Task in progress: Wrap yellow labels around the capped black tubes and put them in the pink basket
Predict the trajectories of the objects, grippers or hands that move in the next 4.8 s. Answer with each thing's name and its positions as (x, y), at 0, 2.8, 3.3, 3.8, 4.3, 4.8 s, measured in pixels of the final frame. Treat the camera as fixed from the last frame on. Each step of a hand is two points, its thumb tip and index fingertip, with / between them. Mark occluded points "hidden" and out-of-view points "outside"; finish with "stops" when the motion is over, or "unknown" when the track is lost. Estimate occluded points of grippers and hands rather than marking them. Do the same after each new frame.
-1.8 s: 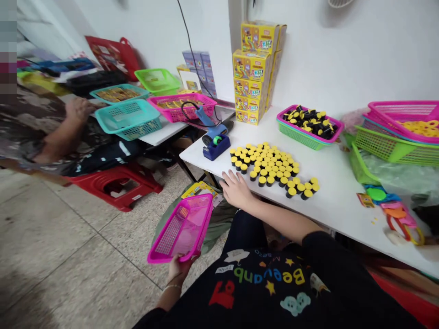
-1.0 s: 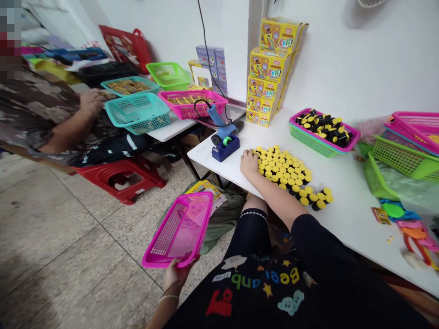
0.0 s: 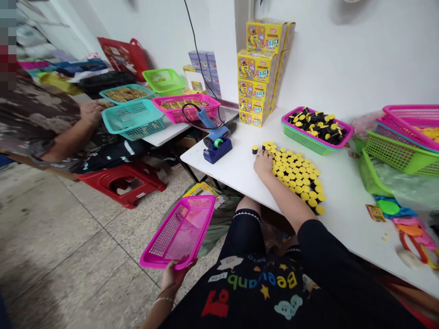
pink plastic basket: (180, 231) hidden hidden (202, 203) (244, 162) (248, 158)
cluster of yellow-capped black tubes: (295, 174) (325, 175) (322, 171) (319, 177) stops
right hand: (259, 160)/(258, 155) (287, 148)/(289, 143) (284, 146)/(285, 141) (268, 205)/(265, 192) (294, 249)/(285, 242) (349, 237)/(338, 225)

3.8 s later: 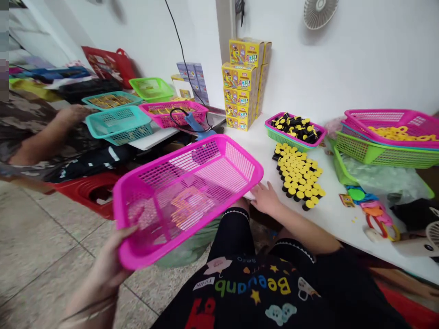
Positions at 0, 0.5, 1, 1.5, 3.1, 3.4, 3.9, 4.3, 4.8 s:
pink plastic basket: (189, 198) (229, 161) (233, 158) stops
stack of yellow labels: (347, 200) (347, 200) (347, 200) (347, 200) (331, 211) hidden hidden hidden (264, 192)
left hand: (140, 227)/(145, 212) (234, 175)/(222, 175) (248, 179)/(234, 167) (279, 157)/(280, 158) (331, 234)/(338, 228) (327, 228)/(335, 220) (314, 232)/(319, 224) (272, 204)/(279, 193) (260, 204)/(265, 196)
right hand: (253, 199)/(250, 189) (277, 238)/(269, 232) (323, 220)/(314, 212) (329, 208)/(330, 201) (329, 223)/(326, 215) (330, 232)/(327, 224) (320, 238)/(314, 231) (280, 208)/(273, 200) (276, 200)/(266, 193)

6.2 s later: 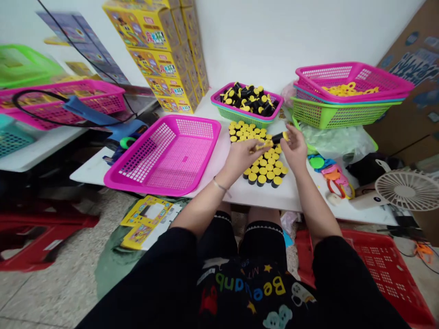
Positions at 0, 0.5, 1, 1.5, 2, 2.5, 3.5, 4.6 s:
black tube with yellow cap: (280, 138) (285, 138) (277, 141) (272, 145) (269, 147) (267, 154) (265, 156) (188, 179)
yellow printed label sleeve: (266, 144) (267, 139) (269, 141) (264, 146) (265, 149) (266, 158) hidden (188, 179)
left hand: (266, 149)/(261, 150) (263, 140)/(269, 136) (269, 141)/(274, 135) (273, 154)/(270, 142) (275, 152)/(265, 135) (275, 161)/(273, 144) (273, 165)/(270, 144) (192, 177)/(189, 175)
right hand: (280, 142)/(283, 131) (289, 141)/(289, 132) (278, 147)/(280, 136) (272, 152)/(276, 139) (262, 162)/(268, 144) (259, 168)/(266, 153) (261, 166)/(261, 158) (260, 165)/(259, 161)

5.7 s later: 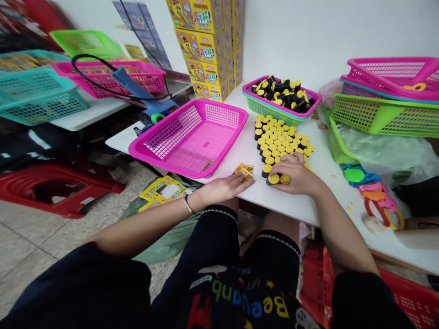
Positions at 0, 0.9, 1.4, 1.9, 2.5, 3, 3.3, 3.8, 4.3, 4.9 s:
black tube with yellow cap: (285, 180) (308, 137) (311, 138) (305, 142) (297, 141) (290, 151) (286, 156) (286, 157) (284, 162) (275, 167)
yellow printed label sleeve: (246, 175) (298, 137) (295, 139) (295, 146) (293, 143) (287, 154) hidden hidden hidden (272, 170)
left hand: (234, 186)/(251, 183) (300, 145)/(300, 138) (287, 146)/(292, 133) (296, 153)/(293, 132) (298, 152)/(283, 124) (298, 163)/(292, 144) (295, 168)/(297, 150) (298, 170)/(294, 146) (295, 177)/(295, 152) (281, 176)/(278, 163)
right hand: (272, 184)/(272, 177) (306, 144)/(309, 131) (323, 138)/(318, 130) (305, 151)/(312, 138) (288, 158)/(296, 138) (283, 163)/(289, 149) (275, 171)/(284, 154) (276, 172)/(285, 159) (279, 176)/(287, 166) (286, 164)/(296, 148)

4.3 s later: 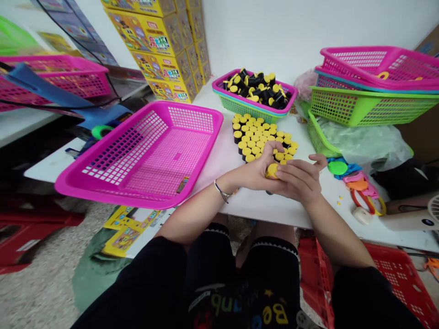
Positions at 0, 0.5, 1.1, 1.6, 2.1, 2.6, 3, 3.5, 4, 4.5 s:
black tube with yellow cap: (272, 172) (265, 188) (173, 184) (171, 186) stops
black tube with yellow cap: hidden hidden hidden hidden (267, 165) (276, 157) (303, 137) (295, 143) (291, 144) (290, 149)
yellow printed label sleeve: hidden (261, 192) (173, 184) (171, 186) stops
yellow printed label sleeve: hidden hidden hidden hidden (236, 179) (244, 185) (279, 134) (277, 145) (274, 145) (272, 150)
left hand: (287, 190)/(282, 159) (273, 195)/(266, 179) (186, 178)/(185, 173) (209, 188)/(217, 172) (227, 193)/(234, 189) (242, 189)/(240, 189) (278, 137)/(270, 148) (273, 149)/(274, 148) (281, 152)/(272, 157) (282, 159)/(278, 143)
right hand: (268, 184)/(275, 173) (274, 171)/(283, 153) (263, 176)/(260, 169) (255, 184)/(256, 176) (263, 171)/(267, 161) (270, 163)/(275, 153) (307, 139)/(307, 126) (301, 145)/(297, 135) (297, 145)/(294, 137) (293, 147)/(290, 145)

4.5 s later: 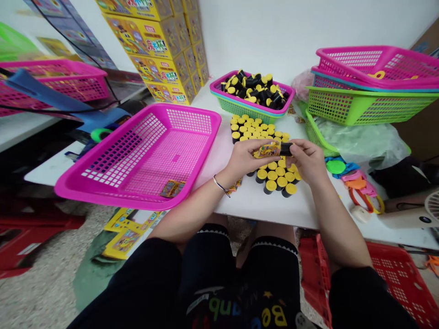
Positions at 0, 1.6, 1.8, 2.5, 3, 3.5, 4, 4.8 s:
black tube with yellow cap: (287, 149) (272, 145) (273, 150) (270, 154) (268, 158) (265, 162) (227, 169) hidden
yellow printed label sleeve: (270, 150) (267, 148) (269, 154) (267, 158) (255, 163) (241, 168) (223, 174) hidden
left hand: (279, 159)/(275, 143) (280, 154)/(264, 123) (283, 157)/(271, 132) (280, 163)/(275, 141) (279, 171)/(274, 139) (278, 174)/(278, 144) (237, 180)/(231, 168) (188, 171)/(188, 163)
right hand: (290, 147)/(287, 145) (268, 166)/(271, 140) (271, 166)/(276, 144) (264, 172)/(269, 153) (262, 173)/(262, 163) (264, 176)/(264, 167) (267, 179)/(275, 171) (270, 199)/(265, 183)

